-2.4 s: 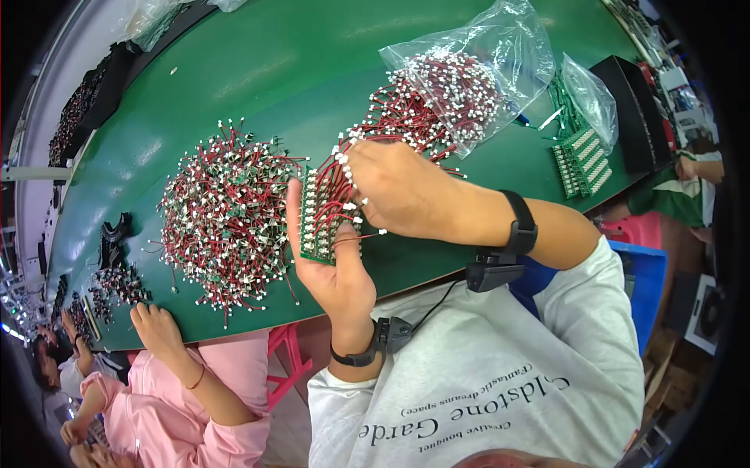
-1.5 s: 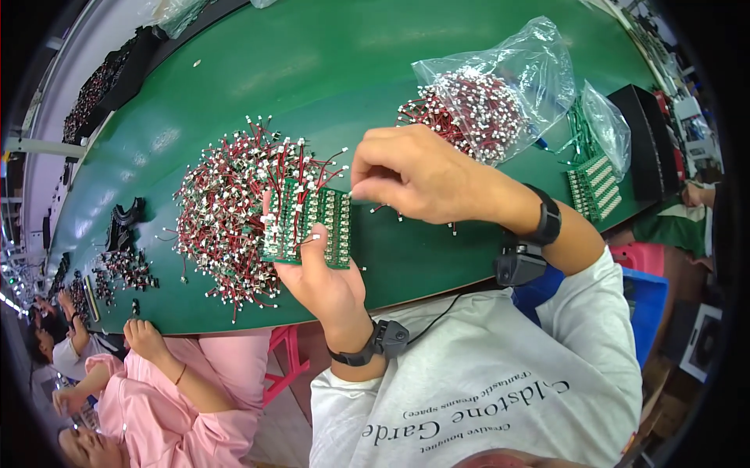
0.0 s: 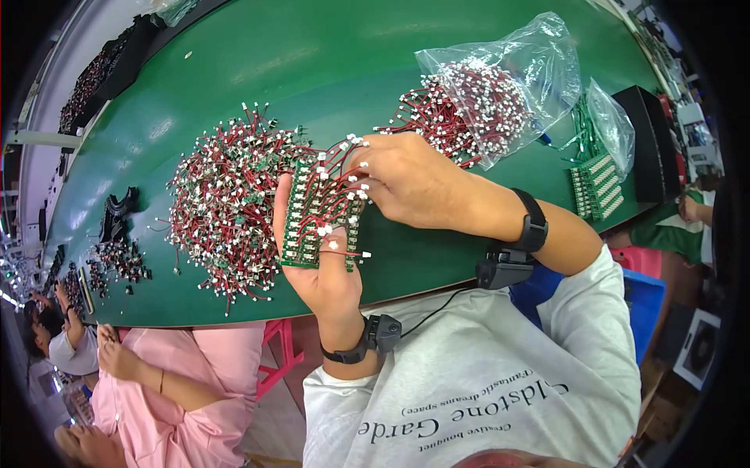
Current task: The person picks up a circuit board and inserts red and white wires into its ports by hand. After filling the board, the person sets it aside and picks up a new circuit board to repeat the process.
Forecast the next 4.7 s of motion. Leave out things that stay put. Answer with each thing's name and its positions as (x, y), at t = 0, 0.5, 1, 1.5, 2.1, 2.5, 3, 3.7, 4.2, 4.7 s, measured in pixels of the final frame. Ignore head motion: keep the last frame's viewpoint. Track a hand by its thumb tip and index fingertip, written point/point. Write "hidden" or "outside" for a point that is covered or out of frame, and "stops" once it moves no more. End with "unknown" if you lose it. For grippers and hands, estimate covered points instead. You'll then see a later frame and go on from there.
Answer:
green circuit board with white ports: (319, 218) (275, 235) (296, 222) (329, 213) (333, 209) (334, 211) (277, 230) (317, 221) (322, 217) (353, 210)
left hand: (338, 225)/(281, 180) (292, 236)/(231, 206) (310, 226)/(265, 195) (353, 218)/(289, 178) (357, 209)/(302, 172) (356, 213)/(302, 174) (295, 234)/(241, 204) (326, 226)/(298, 191) (333, 221)/(300, 187) (367, 217)/(336, 189)
right hand: (359, 185)/(350, 173) (371, 155)/(369, 144) (361, 199)/(363, 187) (359, 195)/(362, 181) (369, 198)/(367, 181) (376, 191)/(364, 170) (406, 206)/(400, 204) (409, 186)/(401, 174) (411, 184)/(408, 173) (407, 200)/(407, 186)

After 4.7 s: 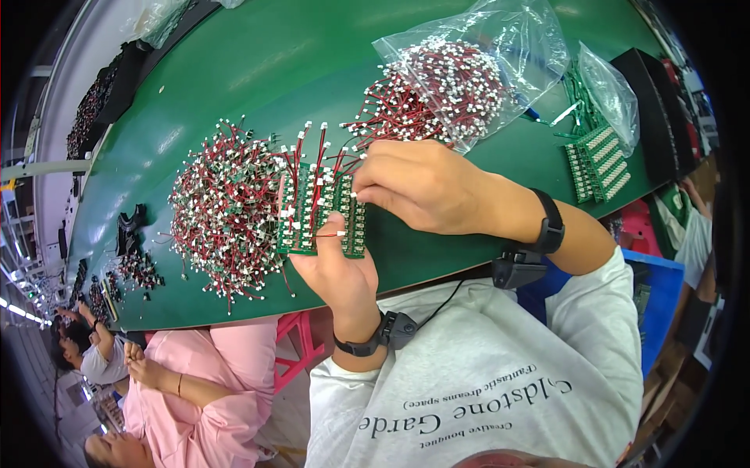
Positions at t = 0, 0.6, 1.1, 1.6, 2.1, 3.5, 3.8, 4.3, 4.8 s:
green circuit board with white ports: (321, 212) (338, 207) (350, 201) (340, 202) (347, 200) (305, 218) (326, 209) (341, 202) (320, 209)
left hand: (335, 217)/(303, 193) (360, 212)/(301, 176) (373, 202)/(316, 168) (368, 204)/(310, 168) (371, 203)/(318, 166) (333, 225)/(302, 188) (355, 219)/(333, 194) (379, 216)/(367, 194) (346, 219)/(327, 199)
right hand: (369, 198)/(365, 185) (377, 196)/(381, 182) (392, 209)/(390, 195) (385, 197)/(391, 189) (392, 199)/(393, 189) (357, 204)/(351, 197) (360, 203)/(365, 195) (370, 205)/(372, 193) (363, 190)/(365, 177)

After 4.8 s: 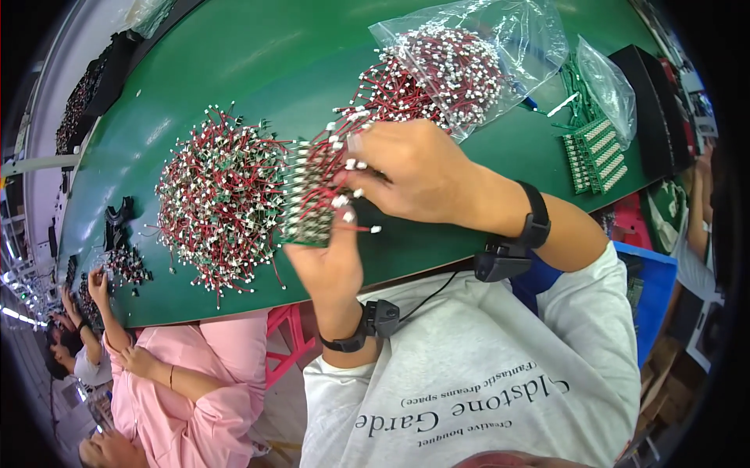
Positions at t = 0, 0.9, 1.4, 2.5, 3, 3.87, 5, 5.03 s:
green circuit board with white ports: (313, 195) (281, 207) (318, 195) (303, 197) (276, 213) (318, 193) (333, 189) (331, 188)
red wire with white connectors: hidden (324, 144) (355, 155) hidden hidden hidden hidden hidden
left hand: (340, 207)/(320, 186) (308, 210)/(277, 176) (349, 199)/(317, 174) (333, 205)/(302, 182) (304, 216)/(269, 190) (351, 200)/(337, 179) (359, 202)/(357, 178) (358, 201)/(355, 177)
right hand: (358, 176)/(360, 162) (354, 162)/(349, 153) (358, 174)/(358, 160) (358, 182)/(349, 159) (357, 202)/(348, 191) (351, 196)/(351, 179) (364, 186)/(362, 174) (364, 184)/(362, 174)

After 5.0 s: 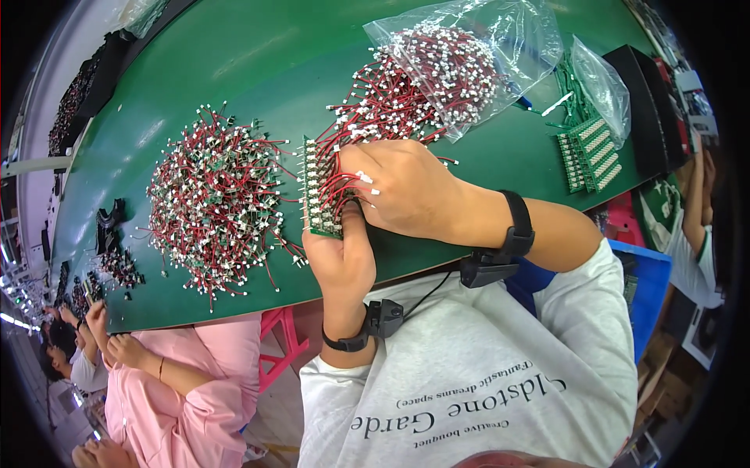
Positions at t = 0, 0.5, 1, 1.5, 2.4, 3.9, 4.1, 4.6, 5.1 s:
green circuit board with white ports: (323, 190) (267, 211) (299, 198) (314, 195) (301, 199) (306, 199) (308, 197) (307, 199) (319, 190)
red wire with white connectors: hidden hidden (342, 193) (347, 166) hidden hidden hidden hidden hidden
left hand: (351, 203)/(348, 178) (298, 215)/(267, 192) (332, 202)/(298, 167) (354, 207)/(317, 170) (330, 217)/(290, 174) (346, 214)/(314, 175) (347, 215)/(312, 173) (346, 214)/(321, 185) (349, 208)/(326, 174)
right hand: (356, 185)/(354, 174) (370, 179)/(363, 172) (352, 196)/(351, 184) (357, 188)/(354, 175) (357, 173)/(358, 163) (346, 190)/(348, 174) (350, 192)/(348, 173) (350, 196)/(349, 177) (356, 193)/(353, 178)

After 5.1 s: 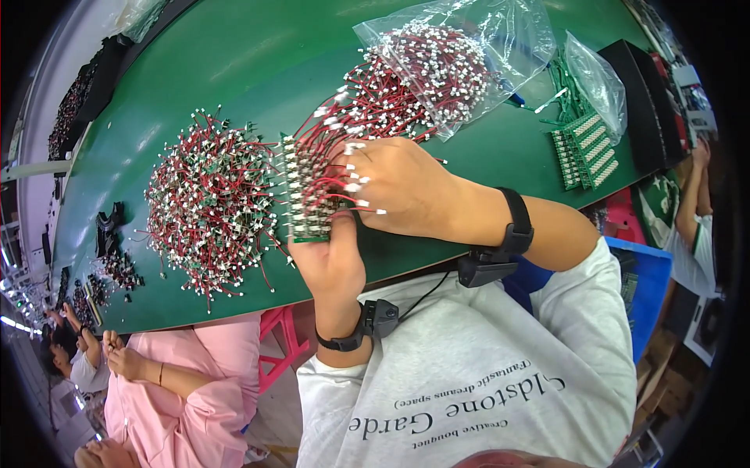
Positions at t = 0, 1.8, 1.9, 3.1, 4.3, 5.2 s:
green circuit board with white ports: (311, 191) (302, 195) (303, 194) (249, 216) (298, 196) (311, 193)
left hand: (341, 209)/(317, 175) (338, 211)/(321, 183) (337, 210)/(320, 182) (274, 223)/(239, 192) (336, 219)/(307, 179) (347, 215)/(337, 183)
right hand: (347, 193)/(343, 178) (339, 202)/(341, 184) (340, 204)/(340, 185) (354, 153)/(344, 150) (340, 205)/(337, 193) (348, 202)/(344, 185)

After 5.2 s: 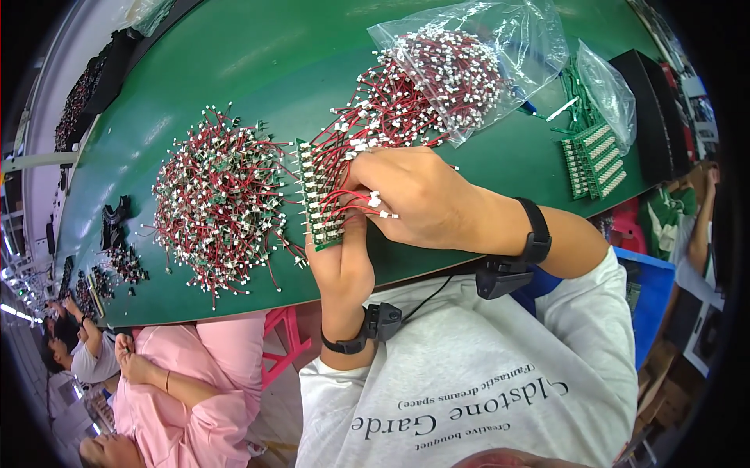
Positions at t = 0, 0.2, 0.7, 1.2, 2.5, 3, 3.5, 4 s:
green circuit board with white ports: (322, 194) (321, 195) (271, 210) (308, 195) (323, 190) (273, 206) (288, 198) (309, 192)
left hand: (357, 217)/(349, 186) (353, 207)/(339, 180) (299, 218)/(266, 184) (338, 217)/(310, 173) (342, 222)/(322, 176) (279, 227)/(260, 189) (292, 225)/(284, 178) (305, 229)/(298, 171)
right hand: (359, 205)/(356, 188) (355, 202)/(352, 185) (360, 206)/(351, 203) (350, 191)/(344, 179) (362, 193)/(360, 179) (398, 199)/(394, 195) (348, 201)/(335, 191) (349, 200)/(347, 188)

